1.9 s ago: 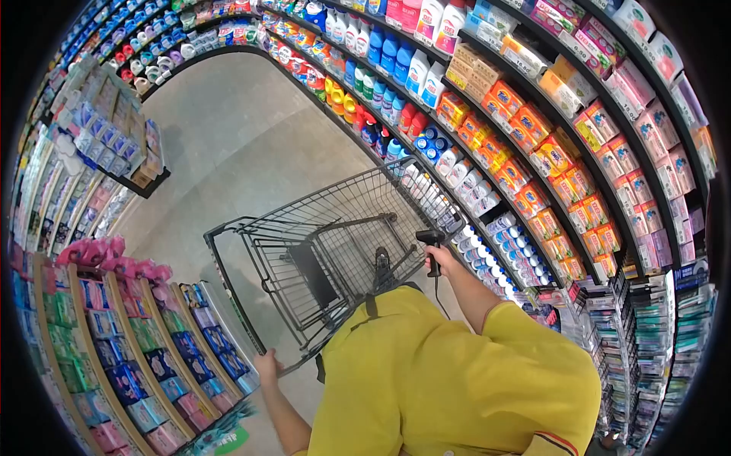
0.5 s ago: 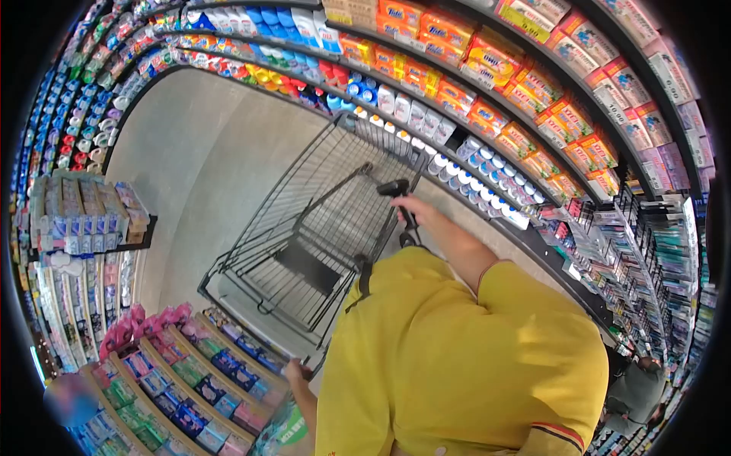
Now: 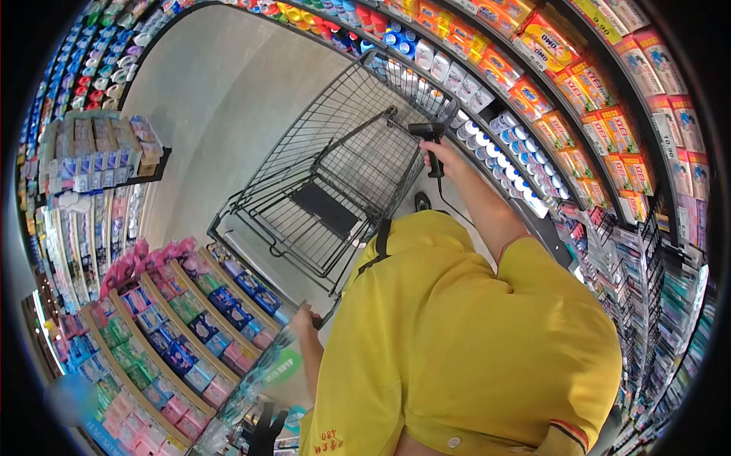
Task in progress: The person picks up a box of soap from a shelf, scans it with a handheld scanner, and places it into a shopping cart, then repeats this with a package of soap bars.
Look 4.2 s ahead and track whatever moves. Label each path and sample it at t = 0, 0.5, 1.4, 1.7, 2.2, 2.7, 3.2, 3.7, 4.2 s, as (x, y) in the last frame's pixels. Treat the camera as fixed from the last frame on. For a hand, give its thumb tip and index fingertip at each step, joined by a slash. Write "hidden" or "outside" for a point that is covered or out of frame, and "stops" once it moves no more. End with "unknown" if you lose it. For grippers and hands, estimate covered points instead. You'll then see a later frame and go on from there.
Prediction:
black wire shopping cart: (337, 182) (345, 188) (360, 212) (367, 226) (366, 233) (353, 217) (340, 193) (340, 193) (332, 176)
black handheld barcode scanner: (428, 135) (434, 134) (461, 178) (471, 205) (468, 208) (455, 181) (498, 180) (478, 196) (493, 200)
left hand: (307, 303)/(309, 308) (325, 314)/(327, 317) (345, 338)/(346, 342) (351, 351)/(351, 354) (350, 356)/(352, 359) (351, 346)/(346, 347) (335, 338)/(319, 343) (346, 262)/(342, 264) (367, 230)/(368, 217)
right hand: (420, 145)/(423, 144) (428, 143)/(427, 140) (453, 187)/(451, 183) (463, 214)/(462, 209) (462, 218)/(461, 214) (450, 194)/(450, 190) (493, 188)/(492, 189) (477, 206)/(479, 206) (487, 209)/(489, 213)

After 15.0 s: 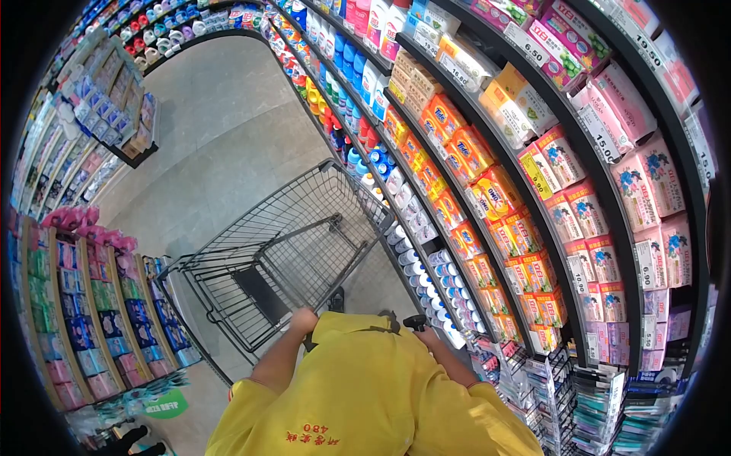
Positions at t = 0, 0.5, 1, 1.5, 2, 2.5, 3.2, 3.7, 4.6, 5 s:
black wire shopping cart: (284, 261) (283, 262) (284, 262) (284, 262) (282, 264) (282, 263) (274, 262) (263, 254) (256, 228) (252, 206)
black handheld barcode scanner: (415, 321) (412, 323) (413, 324) (414, 324) (415, 324) (415, 321) (409, 313) (403, 303) (392, 275) (376, 224)
left hand: (319, 317)/(314, 315) (318, 318)/(313, 315) (318, 318)/(313, 313) (316, 317)/(313, 312) (315, 317)/(313, 314) (314, 317)/(311, 314) (310, 314)/(307, 310) (294, 302)/(294, 301) (281, 278)/(279, 278) (269, 260)/(269, 258)
right hand: (412, 333)/(416, 332) (410, 335)/(414, 334) (410, 334)/(414, 334) (411, 336)/(415, 336) (413, 334)/(418, 333) (412, 333)/(417, 331) (405, 327)/(411, 322) (398, 316)/(404, 312) (389, 287)/(396, 286) (376, 238)/(381, 239)

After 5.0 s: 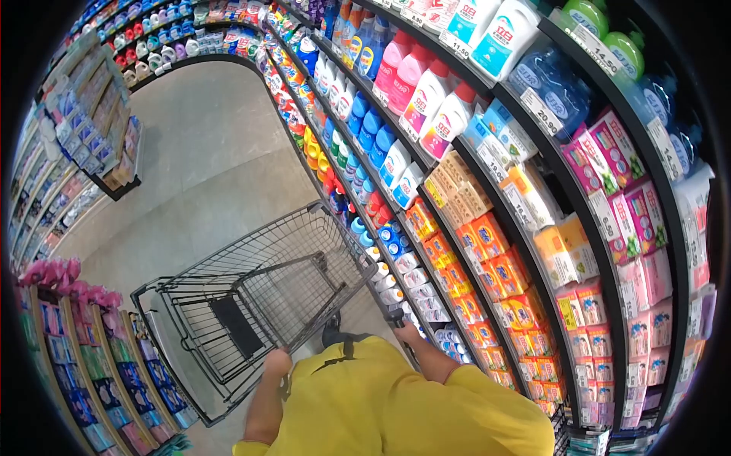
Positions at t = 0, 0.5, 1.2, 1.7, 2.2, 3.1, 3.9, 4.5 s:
black wire shopping cart: (263, 299) (255, 276) (243, 247) (233, 236) (239, 235) (265, 282) (285, 364) (325, 407)
black handheld barcode scanner: (394, 316) (387, 305) (340, 235) (307, 236) (313, 242) (338, 286) (373, 361) (408, 401)
left hand: (289, 358)/(286, 354) (271, 337)/(269, 333) (247, 306)/(251, 305) (235, 294)/(235, 293) (239, 298)/(236, 291) (256, 347)/(259, 340) (295, 416)/(294, 409) (326, 447)/(324, 440)
right hand: (395, 331)/(398, 329) (384, 316)/(390, 313) (338, 248)/(344, 247) (305, 246)/(311, 252) (310, 254)/(317, 256) (337, 299)/(339, 298) (370, 374)/(373, 371) (407, 411)/(404, 411)

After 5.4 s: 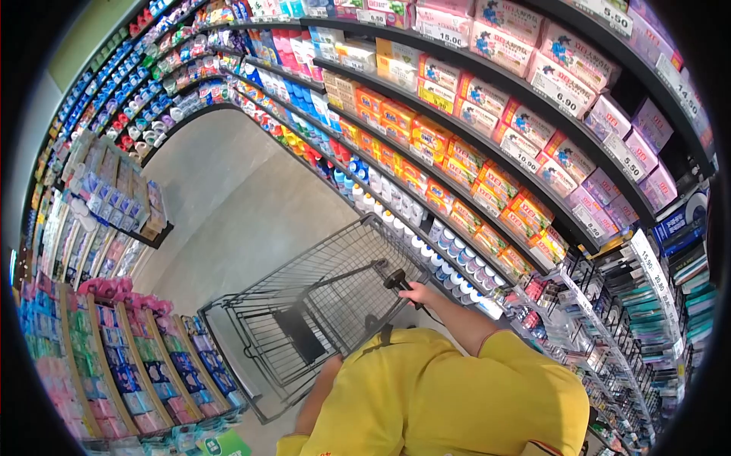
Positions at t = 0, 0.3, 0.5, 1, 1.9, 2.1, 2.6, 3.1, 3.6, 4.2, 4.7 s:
black wire shopping cart: (320, 310) (308, 301) (301, 297) (295, 292) (303, 281) (308, 279) (322, 277) (331, 274) (347, 261) stops
black handheld barcode scanner: (396, 280) (384, 277) (379, 272) (377, 268) (405, 257) (414, 260) (442, 247) (490, 236) (523, 230) (528, 227) (519, 238)
orange and yellow soap box: (548, 246) (548, 246) (548, 246) (548, 246) (548, 246) (548, 246) (548, 246) (548, 246) (548, 246) (539, 214) (534, 215)
left hand: (348, 362)/(344, 358) (340, 355)/(335, 352) (336, 350)/(332, 348) (332, 344)/(329, 339) (345, 337)/(340, 336) (349, 336)/(342, 336) (343, 330)/(341, 329) (353, 323)/(348, 320) (409, 277)/(413, 269) (497, 222)/(502, 224) (514, 204)/(522, 219)
right hand: (399, 293)/(401, 293) (388, 291)/(390, 286) (382, 288)/(385, 280) (379, 282)/(383, 275) (412, 270)/(411, 267) (417, 277)/(417, 263) (438, 264)/(439, 247) (502, 246)/(504, 219) (530, 244)/(532, 223) (532, 238)/(536, 222) (536, 245)/(534, 228)

